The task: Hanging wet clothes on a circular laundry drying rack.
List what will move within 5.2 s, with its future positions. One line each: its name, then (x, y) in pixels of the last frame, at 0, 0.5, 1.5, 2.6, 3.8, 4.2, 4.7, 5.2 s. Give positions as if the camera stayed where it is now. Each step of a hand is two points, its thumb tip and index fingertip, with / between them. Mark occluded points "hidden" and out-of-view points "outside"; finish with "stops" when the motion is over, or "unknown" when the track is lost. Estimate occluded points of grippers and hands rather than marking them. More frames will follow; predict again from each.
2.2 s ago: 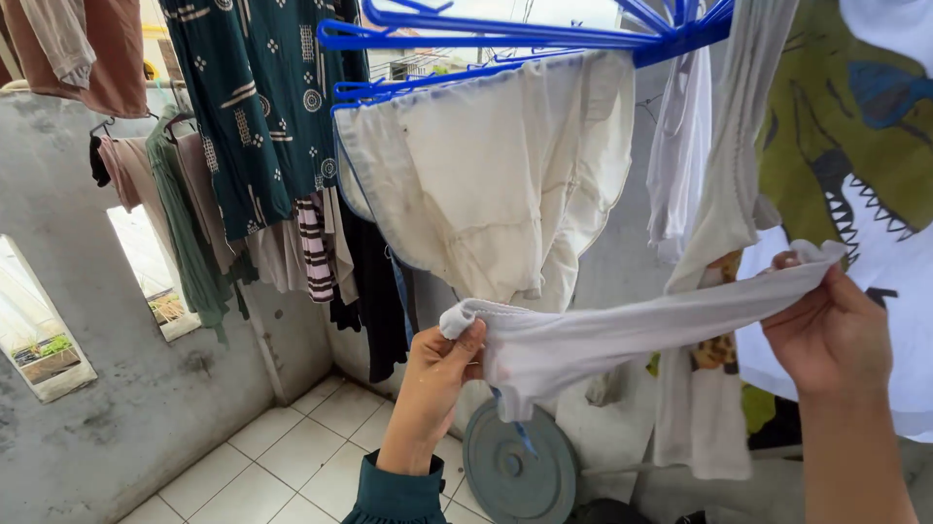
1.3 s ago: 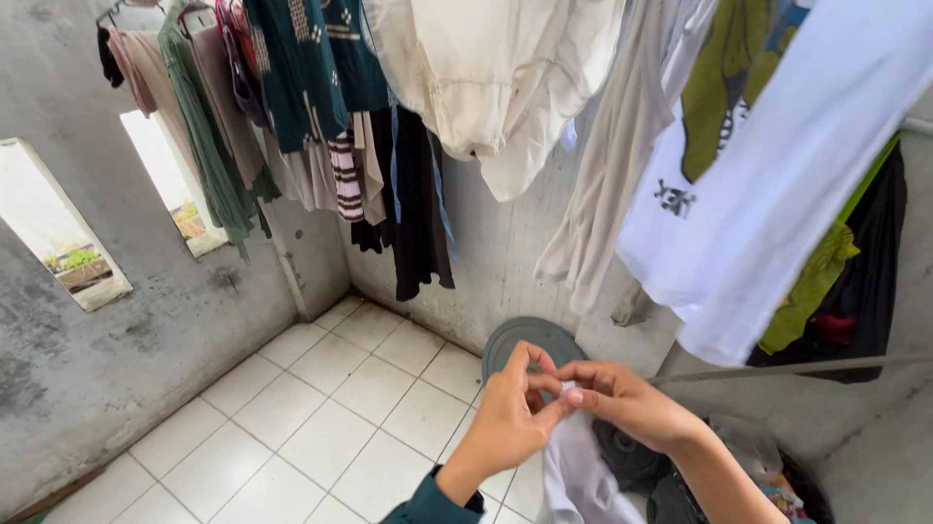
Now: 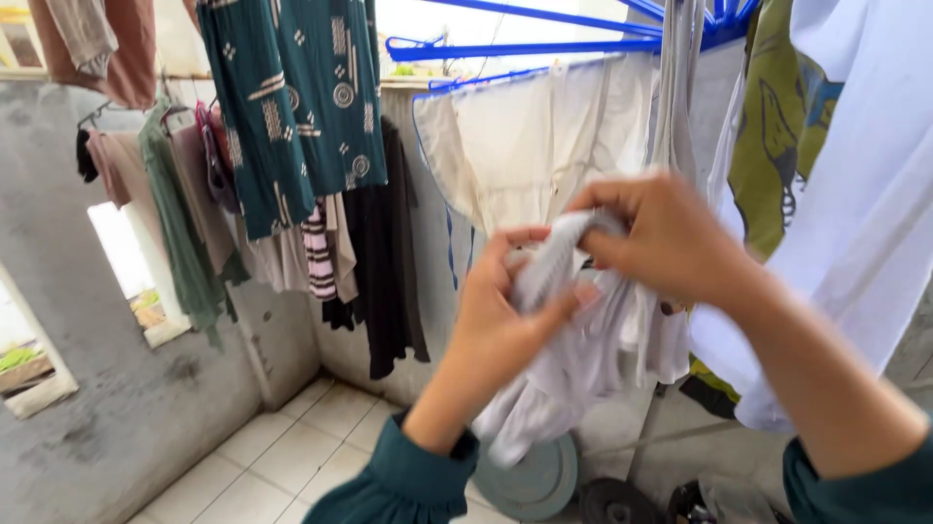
white undershirt: (561, 335) (476, 210) (577, 189) (609, 199) hidden hidden hidden hidden
left hand: (579, 290)/(556, 232) outside (580, 130)/(553, 102) (608, 31)/(597, 13) outside outside outside outside

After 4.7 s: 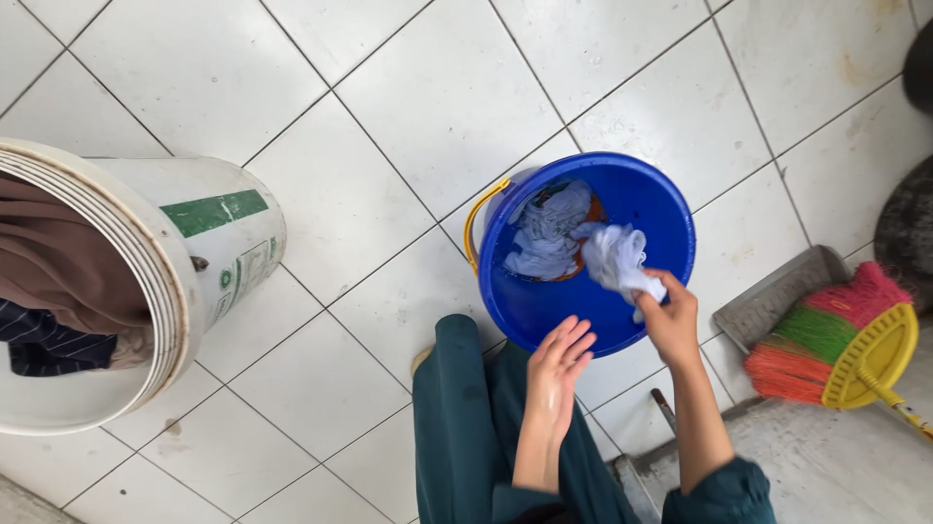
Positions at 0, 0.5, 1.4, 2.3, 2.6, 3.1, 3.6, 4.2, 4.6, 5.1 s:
small white undergarment: (620, 262) (656, 365) (588, 304) (648, 302) (636, 326) (622, 286) (689, 330) hidden hidden hidden
left hand: (555, 330)/(567, 317) (607, 314)/(635, 315) (538, 321)/(583, 291) (672, 325)/(686, 331) (616, 356)/(643, 356) (656, 332)/(645, 318) (726, 368)/(681, 280) unknown
right hand: (636, 293)/(636, 277) (695, 387)/(671, 363) (656, 276)/(626, 270) (668, 273)/(616, 273) (701, 326)/(666, 302) (593, 259)/(611, 292) (777, 261)/(698, 249) unknown

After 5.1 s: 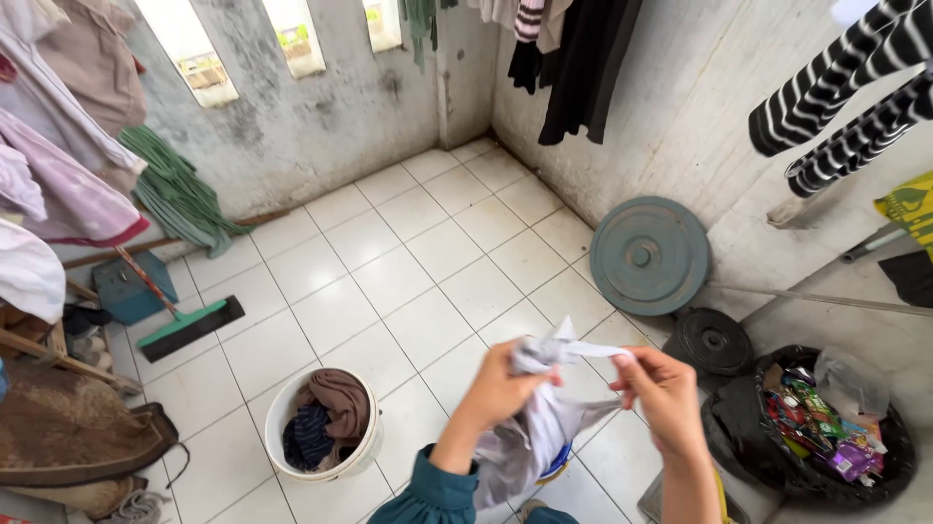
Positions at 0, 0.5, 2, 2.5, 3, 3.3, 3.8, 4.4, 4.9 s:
small white undergarment: (554, 415) (630, 342) (773, 15) outside outside outside outside stops
small light grey underwear: (532, 361) (522, 343) (636, 130) outside outside outside (674, 52) (630, 184) (620, 191)
left hand: (557, 372)/(558, 363) (548, 320)/(539, 317) (665, 119)/(680, 63) outside outside outside outside (633, 143)/(634, 124) (571, 161)/(578, 159)
right hand: (617, 360)/(607, 360) (695, 330)/(696, 319) outside unknown

